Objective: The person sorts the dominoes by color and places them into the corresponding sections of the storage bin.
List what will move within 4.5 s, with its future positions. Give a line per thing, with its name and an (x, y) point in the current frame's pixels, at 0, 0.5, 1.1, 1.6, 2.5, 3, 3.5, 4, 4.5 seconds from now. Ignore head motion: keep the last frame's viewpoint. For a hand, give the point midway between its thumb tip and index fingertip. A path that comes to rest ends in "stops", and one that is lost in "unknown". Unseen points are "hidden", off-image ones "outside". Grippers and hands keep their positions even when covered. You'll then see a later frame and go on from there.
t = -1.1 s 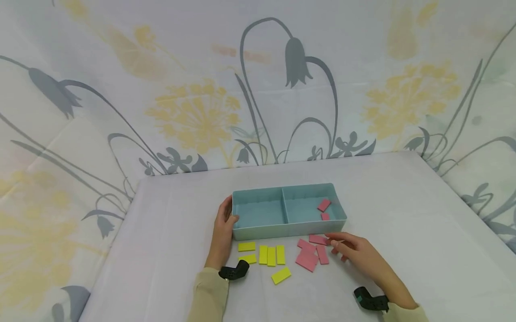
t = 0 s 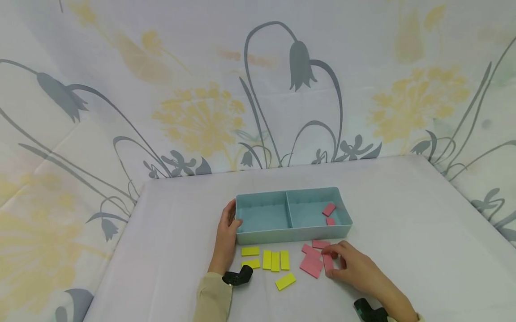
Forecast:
pink domino: (328, 263) (329, 263) (331, 256) (333, 254) (343, 243) (346, 238) (351, 232) (350, 229) (346, 225)
right hand: (324, 261) (325, 262) (328, 254) (332, 250) (342, 239) (346, 235) (352, 230) (354, 228) (353, 226)

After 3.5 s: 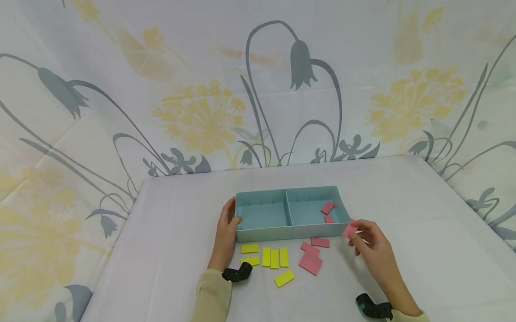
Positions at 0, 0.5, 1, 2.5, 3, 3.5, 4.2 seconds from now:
pink domino: (350, 230) (349, 227) (345, 223) (333, 208) (327, 205) (322, 200) (316, 202)
right hand: (351, 228) (353, 226) (351, 223) (336, 209) (331, 203) (324, 199) (318, 203)

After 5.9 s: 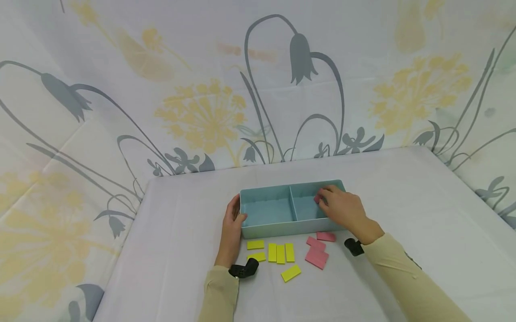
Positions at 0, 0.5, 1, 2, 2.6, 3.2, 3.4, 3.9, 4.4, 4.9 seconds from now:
right hand: (320, 199) (320, 199) (320, 200) (326, 195) (329, 203) (334, 213) (335, 217) (335, 225) (336, 230) (334, 235)

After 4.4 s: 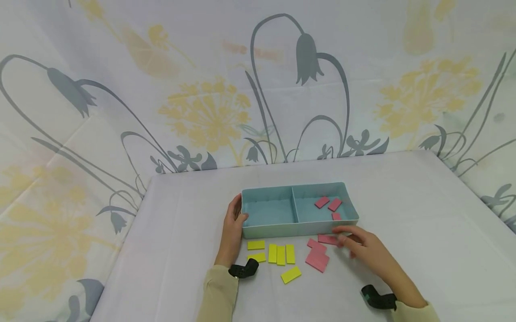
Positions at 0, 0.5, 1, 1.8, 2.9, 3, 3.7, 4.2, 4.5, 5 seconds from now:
pink domino: (327, 240) (327, 240) (326, 240) (331, 244) (332, 245) (332, 245) (331, 244) (332, 237) (332, 233) (331, 225)
right hand: (337, 233) (335, 238) (330, 240) (334, 242) (337, 246) (337, 246) (335, 242) (339, 235) (341, 232) (340, 229)

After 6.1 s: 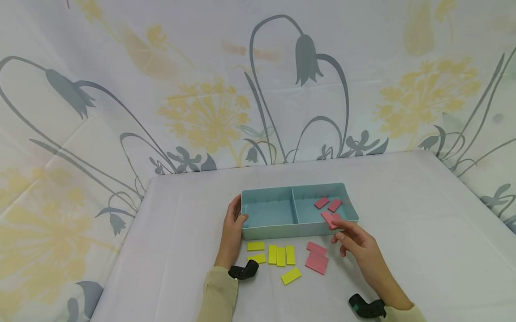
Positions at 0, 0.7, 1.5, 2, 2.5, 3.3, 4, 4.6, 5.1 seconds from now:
right hand: (337, 227) (338, 225) (335, 225) (337, 225) (336, 227) (331, 231) (318, 249) (314, 261) (315, 263)

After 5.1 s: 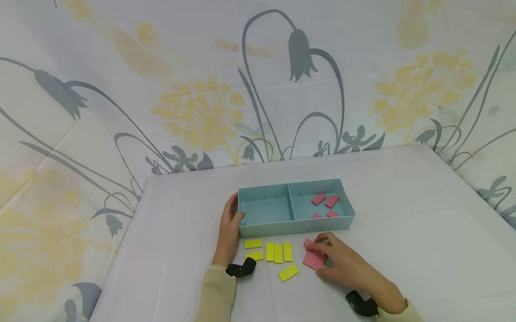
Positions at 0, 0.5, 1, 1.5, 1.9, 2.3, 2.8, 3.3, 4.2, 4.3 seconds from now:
pink domino: (312, 263) (314, 261) (315, 255) (316, 252) (318, 250) (318, 246) (319, 238) (324, 227) (332, 207) (332, 204)
right hand: (313, 259) (315, 257) (319, 257) (319, 254) (321, 251) (321, 246) (323, 237) (328, 228) (337, 208) (337, 204)

